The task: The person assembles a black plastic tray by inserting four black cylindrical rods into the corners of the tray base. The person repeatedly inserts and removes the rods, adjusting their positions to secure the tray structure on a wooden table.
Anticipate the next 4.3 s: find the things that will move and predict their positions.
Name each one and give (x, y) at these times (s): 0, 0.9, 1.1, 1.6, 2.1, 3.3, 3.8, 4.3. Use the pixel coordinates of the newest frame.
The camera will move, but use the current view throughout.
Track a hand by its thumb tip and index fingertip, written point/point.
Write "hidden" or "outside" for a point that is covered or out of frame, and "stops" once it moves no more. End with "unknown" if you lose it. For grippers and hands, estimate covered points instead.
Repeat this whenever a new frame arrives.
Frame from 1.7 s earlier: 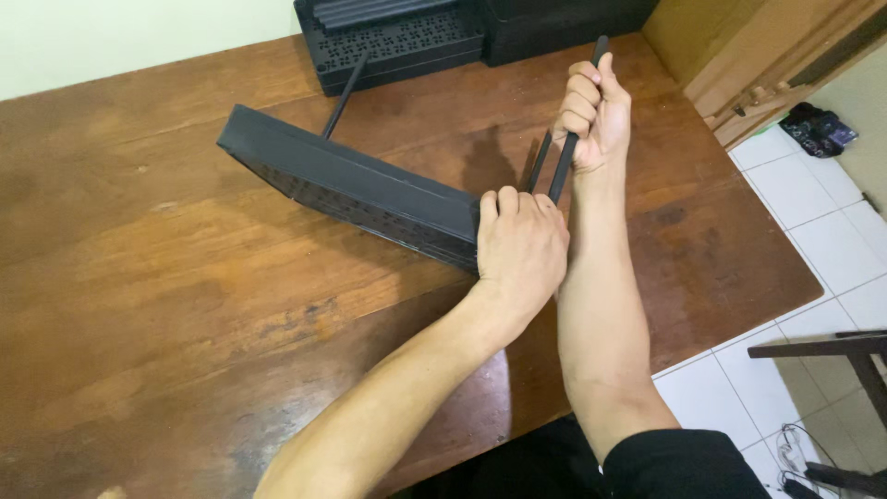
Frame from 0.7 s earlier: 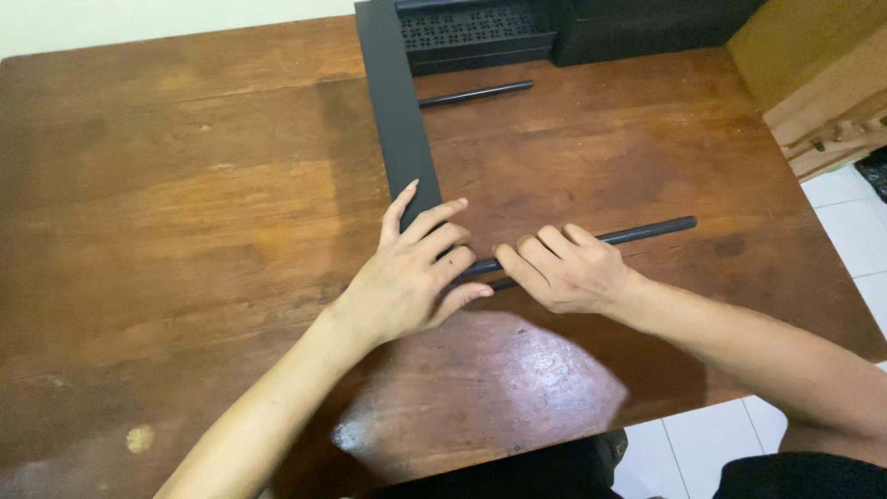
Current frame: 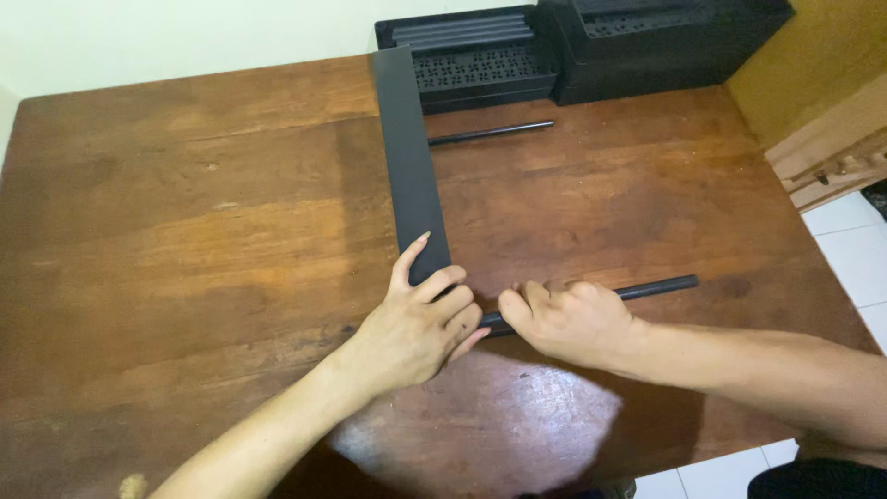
black perforated plastic tray: (413, 180) (419, 183) (439, 185) (431, 225) (406, 238) (413, 220) (422, 211) (398, 204)
black cylindrical rod: (588, 302) (590, 307) (599, 302) (642, 256) (623, 202) (636, 199) (655, 185) (682, 154)
black cylindrical rod: (499, 333) (506, 334) (519, 334) hidden hidden hidden (606, 254) (549, 328)
black cylindrical rod: (491, 133) (502, 137) (516, 141) (466, 149) (428, 157) (441, 139) (446, 128) (479, 150)
left hand: (485, 337)/(463, 325) (484, 336)/(470, 311) (478, 352)/(492, 296) (593, 345)/(566, 312) (593, 292)/(576, 292) (590, 286)/(576, 283) (589, 288)/(578, 290) (481, 337)/(459, 322)
right hand: (524, 307)/(525, 298) (536, 329)/(524, 301) (545, 318)/(534, 293) (563, 263)/(592, 289) (639, 179)/(626, 196) (641, 180)/(617, 198) (684, 155)/(665, 183) (678, 165)/(658, 156)

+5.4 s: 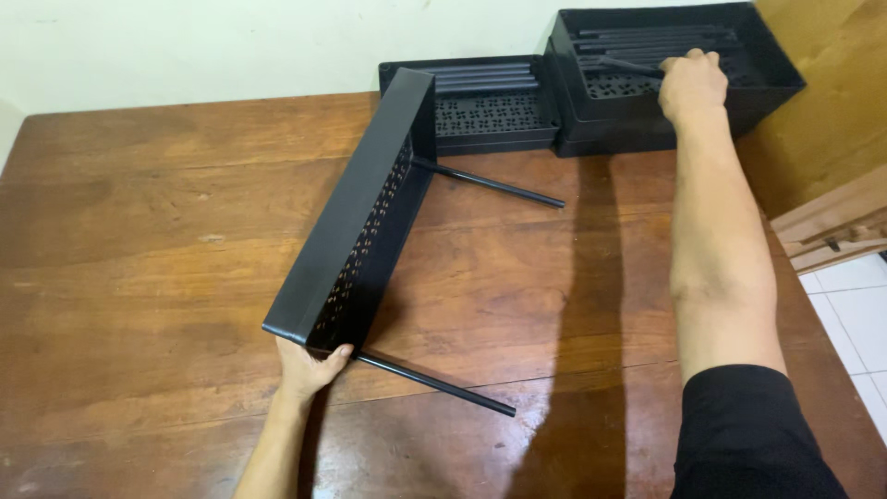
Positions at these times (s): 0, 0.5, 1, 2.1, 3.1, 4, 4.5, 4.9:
black perforated plastic tray: (360, 215) (357, 211) (377, 241) (399, 259) (332, 338) (402, 342) (377, 289) (364, 306)
black cylindrical rod: (437, 384) (447, 382) (325, 310) (255, 208) outside (489, 484) (539, 320) (533, 318)
black cylindrical rod: (492, 184) (500, 185) (564, 181) (472, 299) (535, 276) (514, 198) (395, 185) (364, 159)
left hand: (354, 347)/(321, 297) (353, 330)/(330, 297) (279, 293)/(298, 276) (454, 367)/(451, 347) (495, 332)/(497, 318) outside/(445, 442) (497, 381)/(506, 334) (484, 360)/(495, 360)
right hand: (670, 78)/(658, 61) (601, 161)/(583, 142) (574, 204)/(572, 170) (494, 349)/(474, 316) (502, 302)/(534, 314) (505, 167)/(510, 173) (506, 350)/(505, 347) (493, 335)/(522, 360)

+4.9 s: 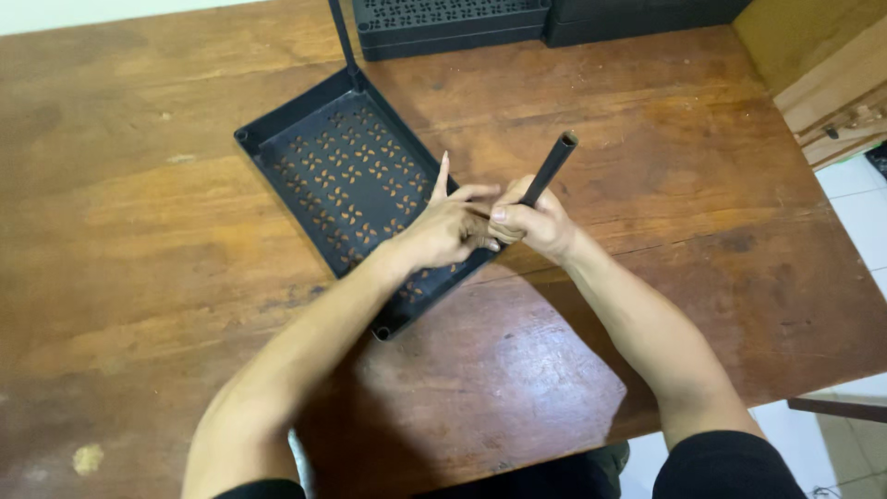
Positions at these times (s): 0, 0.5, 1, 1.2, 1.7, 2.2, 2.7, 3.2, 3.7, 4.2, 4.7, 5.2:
black perforated plastic tray: (360, 201) (361, 197) (360, 194) (359, 202) (384, 177) (483, 163) (496, 161) (507, 166) (509, 160) (470, 147) (480, 150) (514, 137)
black cylindrical rod: (535, 187) (541, 176) (546, 172) (545, 180) (554, 198) (385, 214) (387, 189) (380, 182) (381, 183) (407, 214) (409, 203) (329, 184)
black cylindrical rod: (341, 30) (334, 31) (330, 34) (327, 35) (380, 35) (710, 85) (717, 127) (728, 130) (724, 114) (631, 73) (635, 82) (511, 63)
left hand: (487, 246)/(498, 245) (487, 239)/(498, 238) (482, 240)/(499, 238) (486, 244)/(499, 244) (463, 289)/(489, 264) (384, 278)/(390, 222) (417, 195)/(399, 235) (420, 209)/(383, 230) (414, 197)/(399, 222) (398, 234)/(415, 262) (382, 223)/(415, 221) (259, 149)/(265, 149)
right hand: (495, 209)/(526, 232) (497, 196)/(523, 220) (501, 198)/(530, 220) (513, 207)/(539, 219) (522, 246)/(491, 220) (427, 264)/(431, 249) (410, 260)/(428, 240) (406, 259)/(425, 242) (411, 255)/(436, 238) (426, 282)/(440, 251) (422, 278)/(453, 241) (508, 249)/(507, 178)

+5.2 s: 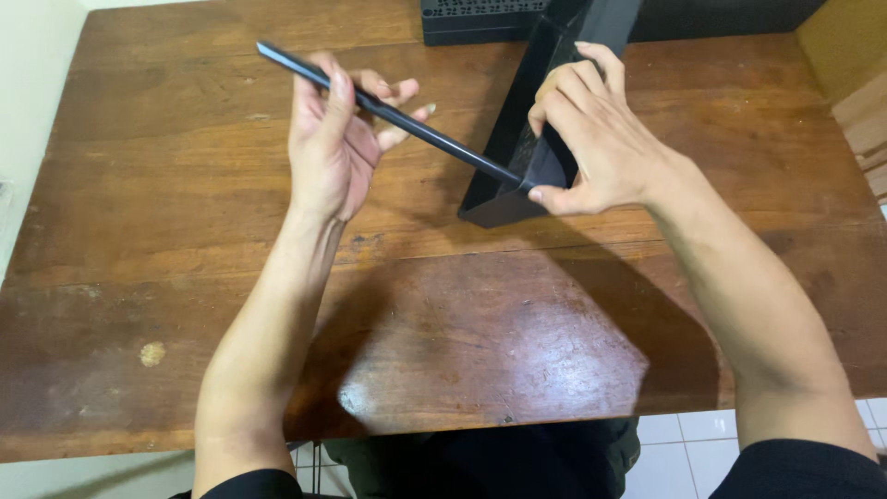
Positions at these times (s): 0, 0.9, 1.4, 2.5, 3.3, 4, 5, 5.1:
black perforated plastic tray: (554, 97) (501, 74) (445, 79) (511, 66) (527, 76) (513, 84) (489, 71) (480, 60)
black cylindrical rod: (391, 115) (410, 190) (483, 223) (411, 171) (398, 202) (397, 221) (422, 217) (428, 209)
black cylindrical rod: (562, 39) outside (319, 75) outside outside outside outside outside
left hand: (341, 75)/(346, 77) (513, 172)/(492, 148) (520, 196)/(507, 209) (528, 161)/(502, 148) (488, 197)/(473, 187) (504, 215)/(473, 210) (533, 170)/(502, 189) (534, 163)/(504, 174)
right hand: (538, 201)/(544, 135) (532, 104)/(504, 78) (496, 144)/(468, 114) (533, 190)/(522, 129) (527, 219)/(523, 186) (528, 215)/(540, 200) (521, 170)/(550, 130) (526, 155)/(556, 118)

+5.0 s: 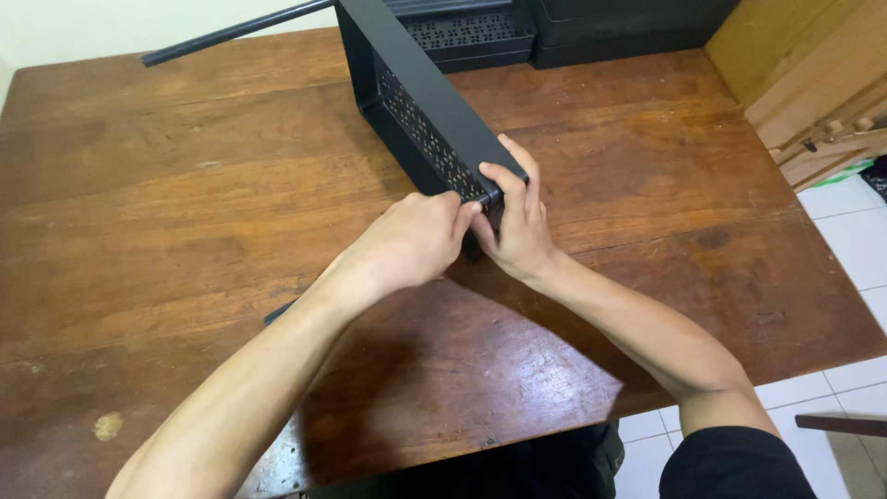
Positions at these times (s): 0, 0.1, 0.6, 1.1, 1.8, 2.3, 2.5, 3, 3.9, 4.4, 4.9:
black perforated plastic tray: (423, 111) (412, 101) (393, 92) (376, 99) (378, 91) (381, 76) (372, 99) (383, 62) (379, 106) (399, 107) (463, 101)
black cylindrical rod: (374, 261) (380, 251) (417, 230) (449, 211) (441, 246) (452, 203) (453, 252) (414, 225) (459, 256) (513, 231) (596, 188)
black cylindrical rod: (238, 30) (213, 27) (207, 91) (204, 128) (240, 130) (234, 107) (227, 158) (215, 71) (236, 165) (253, 186) (351, 227)
left hand: (478, 202)/(452, 222) (478, 194)/(452, 207) (476, 164)/(461, 194) (470, 175)/(468, 198) (475, 177)/(473, 208) (476, 169)/(463, 184) (480, 164)/(482, 201) (477, 157)/(452, 177) (484, 167)/(485, 197) (359, 162)/(331, 146) (350, 198)/(352, 183)
right hand: (469, 200)/(489, 162) (472, 185)/(493, 150) (465, 140)/(495, 114) (465, 129)/(483, 115) (475, 127)/(489, 109) (474, 125)/(486, 106) (473, 128)/(488, 110) (478, 108)/(489, 98) (482, 132)/(497, 112) (540, 91)/(525, 97) (635, 90)/(621, 35)

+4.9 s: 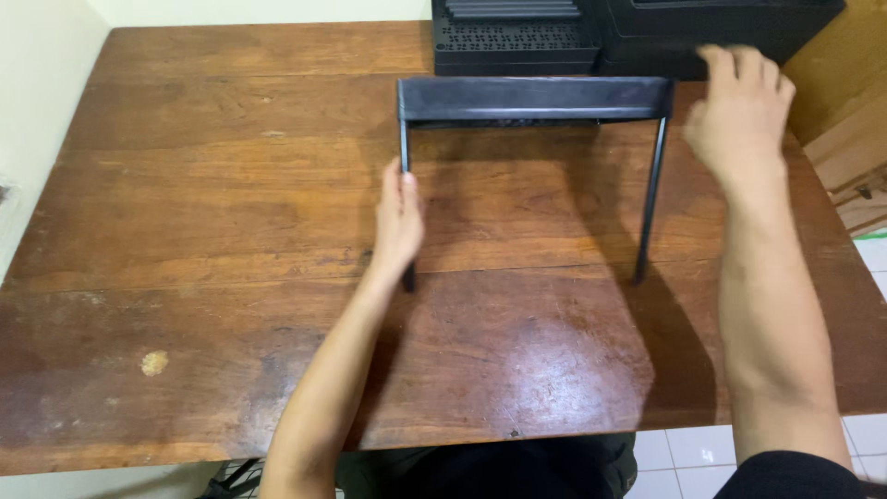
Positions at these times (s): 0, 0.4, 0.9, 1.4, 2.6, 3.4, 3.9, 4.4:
black perforated plastic tray: (534, 101) (605, 122) (576, 111) (452, 105) (432, 119) (438, 111) stops
black cylindrical rod: (651, 201) (733, 193) (704, 157) (574, 53) outside outside stops
black cylindrical rod: (406, 205) (504, 247) (501, 254) (518, 243) (587, 192) stops
left hand: (411, 177)/(413, 165) (465, 210)/(464, 187) (466, 181)/(467, 128) (442, 224)/(450, 174) (488, 220)/(474, 210) (508, 209)/(483, 202) stops
right hand: (703, 112)/(698, 57) (524, 178)/(529, 160) (492, 213)/(480, 233) (481, 237)/(478, 237) (544, 213)/(555, 189) (574, 206)/(590, 201) (583, 188)/(600, 196) (576, 186)/(586, 190)

